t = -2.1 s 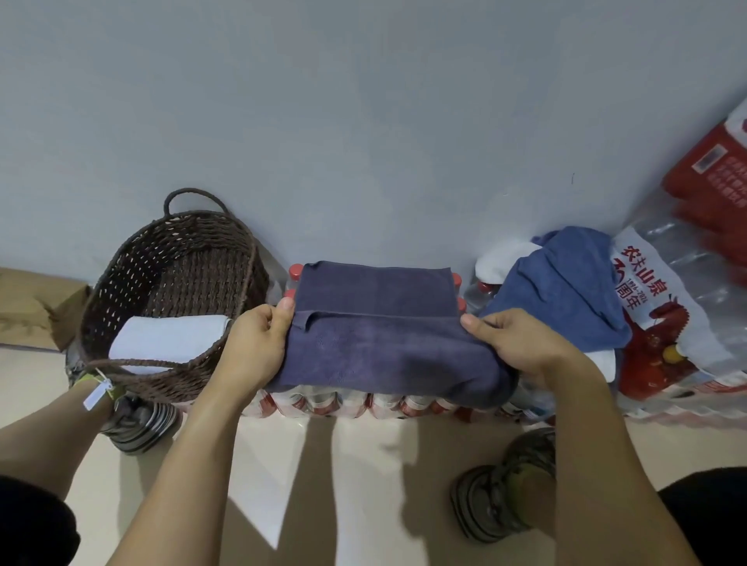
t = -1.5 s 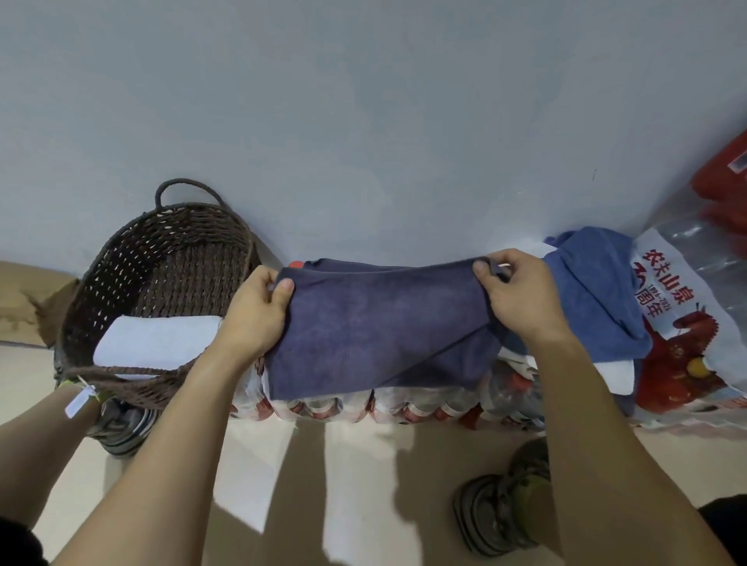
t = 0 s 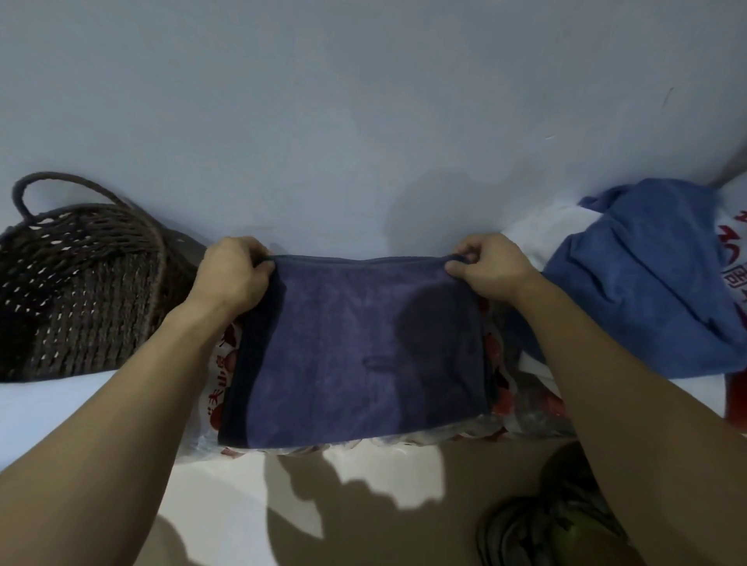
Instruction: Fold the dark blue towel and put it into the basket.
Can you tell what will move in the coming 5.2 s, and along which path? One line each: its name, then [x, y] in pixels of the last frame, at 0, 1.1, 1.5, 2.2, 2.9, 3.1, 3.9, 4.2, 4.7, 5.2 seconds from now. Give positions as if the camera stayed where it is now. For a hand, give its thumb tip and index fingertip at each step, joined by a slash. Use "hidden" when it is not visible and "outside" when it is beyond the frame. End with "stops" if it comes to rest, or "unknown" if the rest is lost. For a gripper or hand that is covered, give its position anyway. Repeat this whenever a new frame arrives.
dark blue towel: [360, 348] [369, 339] [339, 331] [372, 356] [366, 344] [366, 344] [353, 370] [342, 366] [346, 373] [349, 372]
left hand: [268, 260]/[270, 259] [342, 270]/[347, 245] [417, 303]/[414, 266] [417, 303]/[423, 267] [461, 297]/[457, 260] [472, 299]/[457, 258] [260, 436]/[233, 422] [269, 435]/[244, 397] [258, 428]/[231, 450] [256, 485]/[241, 507]
right hand: [447, 265]/[450, 260] [465, 242]/[477, 234] [447, 333]/[464, 339] [482, 395]/[493, 407] [500, 407]/[556, 473] [504, 431]/[515, 476] [339, 318]/[332, 318] [276, 291]/[273, 275] [276, 304]/[276, 266] [274, 304]/[273, 264]

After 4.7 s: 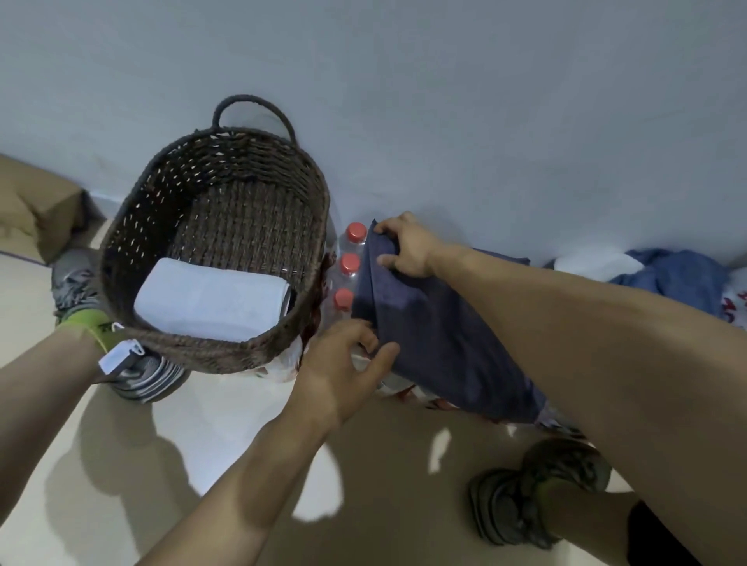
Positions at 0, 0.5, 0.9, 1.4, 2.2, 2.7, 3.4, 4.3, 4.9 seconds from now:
dark blue towel: [441, 329] [434, 330] [427, 334] [457, 334] [482, 354] [454, 345] [535, 308] [473, 362] [449, 341]
left hand: [395, 347]/[374, 358] [356, 395]/[342, 408] [338, 399]/[323, 387] [378, 370]/[384, 366] [412, 353]/[403, 360] [386, 311]/[380, 339] [427, 129]/[411, 163] [363, 351]/[345, 369] [367, 265]/[362, 275]
right hand: [379, 262]/[380, 231] [376, 261]/[378, 229] [379, 255]/[379, 222] [401, 395]/[418, 375] [408, 397]/[434, 392] [501, 421]/[496, 410] outside/[706, 277] [591, 391]/[609, 422] [536, 306]/[541, 326]

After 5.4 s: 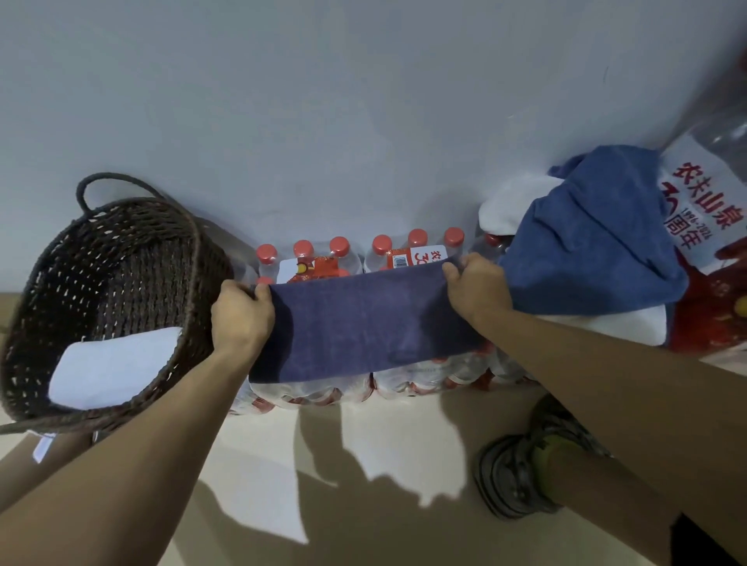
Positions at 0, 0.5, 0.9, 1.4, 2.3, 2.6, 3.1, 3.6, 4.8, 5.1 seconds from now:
dark blue towel: [368, 323] [361, 324] [361, 351] [372, 362] [390, 332] [394, 329] [341, 335] [323, 343] [328, 325] [349, 368]
left hand: [261, 281]/[252, 292] [277, 362]/[249, 362] [276, 363]/[269, 379] [269, 385]/[279, 368] [336, 330]/[327, 301] [346, 335]/[324, 297] [312, 324]/[318, 309] [292, 349]/[286, 342] [328, 327]/[323, 295] [313, 316]/[312, 283]
right hand: [450, 260]/[464, 268] [452, 309]/[475, 303] [442, 334]/[459, 322] [446, 325]/[451, 320] [476, 290]/[486, 299] [487, 286]/[500, 292] [346, 279]/[362, 282] [316, 313]/[310, 305] [342, 345]/[327, 293] [393, 356]/[390, 313]

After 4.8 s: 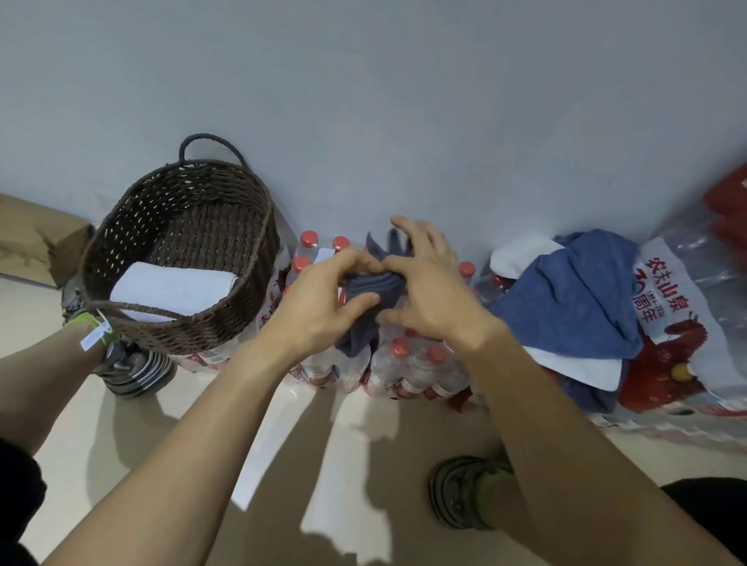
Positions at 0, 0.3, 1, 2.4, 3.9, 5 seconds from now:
dark blue towel: [371, 298] [377, 335] [407, 342] [433, 324] [417, 342] [421, 350]
left hand: [375, 297]/[379, 271] [364, 286]/[371, 261] [389, 321]/[377, 291] [405, 284]/[391, 255] [392, 316]/[381, 326] [416, 332]/[396, 326]
right hand: [376, 317]/[373, 275] [415, 335]/[418, 304] [433, 312]/[423, 306] [476, 294]/[484, 274] [448, 321]/[457, 330] [457, 327]/[470, 338]

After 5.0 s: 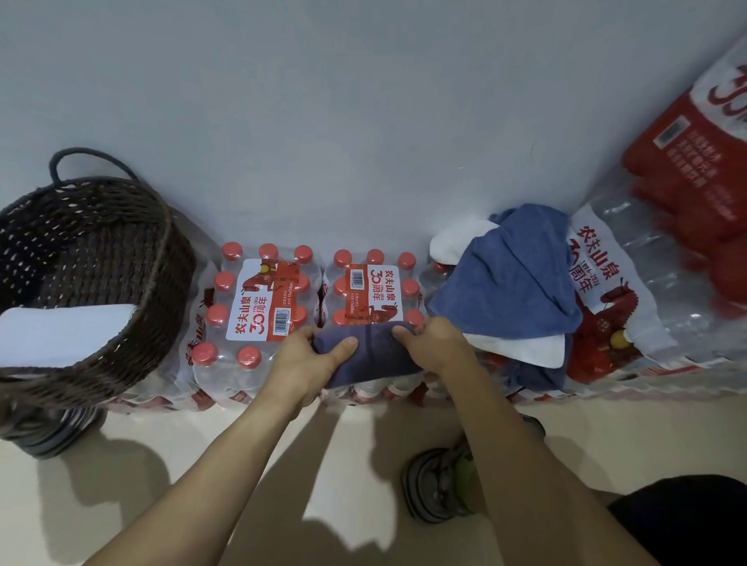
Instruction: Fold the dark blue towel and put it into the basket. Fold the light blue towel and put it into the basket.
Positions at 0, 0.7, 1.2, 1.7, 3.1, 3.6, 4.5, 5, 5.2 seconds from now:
dark blue towel: [369, 352] [228, 316] [64, 248] [99, 281] [114, 285] stops
light blue towel: [514, 278] [514, 278] [514, 278] [514, 278] [514, 278] [524, 276] [335, 281] [236, 206] [229, 197]
left hand: [351, 339]/[331, 335] [220, 271]/[210, 258] [10, 232]/[16, 220] [49, 262]/[49, 247] [422, 283]/[414, 275] [521, 303]/[495, 247] [324, 174]/[322, 173] [231, 91]/[229, 89] [240, 89]/[242, 91]
right hand: [398, 325]/[416, 333] [218, 309]/[233, 299] [60, 234]/[68, 211] [106, 275]/[108, 269] [526, 236]/[531, 242] [547, 265]/[537, 254] [344, 218]/[350, 191] [262, 179]/[295, 170] [264, 230]/[281, 237]

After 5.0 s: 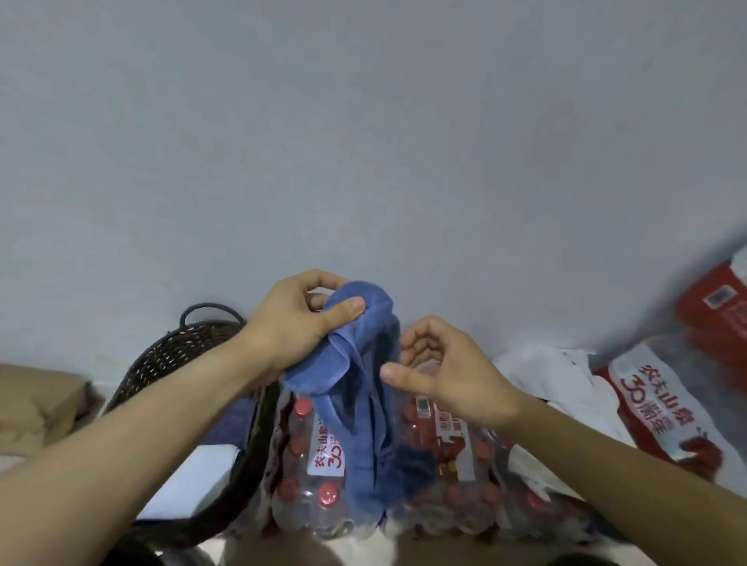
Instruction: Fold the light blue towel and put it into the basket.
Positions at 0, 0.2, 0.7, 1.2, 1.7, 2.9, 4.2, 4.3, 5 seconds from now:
light blue towel: [362, 391] [350, 380] [333, 409] [443, 416] [445, 429] [444, 488] [442, 485] [443, 488] [436, 481]
left hand: [361, 301]/[355, 293] [368, 301]/[363, 292] [336, 317]/[331, 303] [383, 383]/[371, 377] [324, 337]/[311, 354] [381, 401]/[449, 349] [424, 392]/[424, 345] [422, 413]/[422, 355] [417, 356]/[405, 353]
right hand: [383, 370]/[400, 349] [369, 395]/[381, 399] [374, 353]/[379, 370] [500, 290]/[498, 309] [540, 408]/[574, 424] [416, 398]/[407, 387] [422, 405]/[445, 402] [430, 401]/[457, 386] [429, 395]/[439, 367]

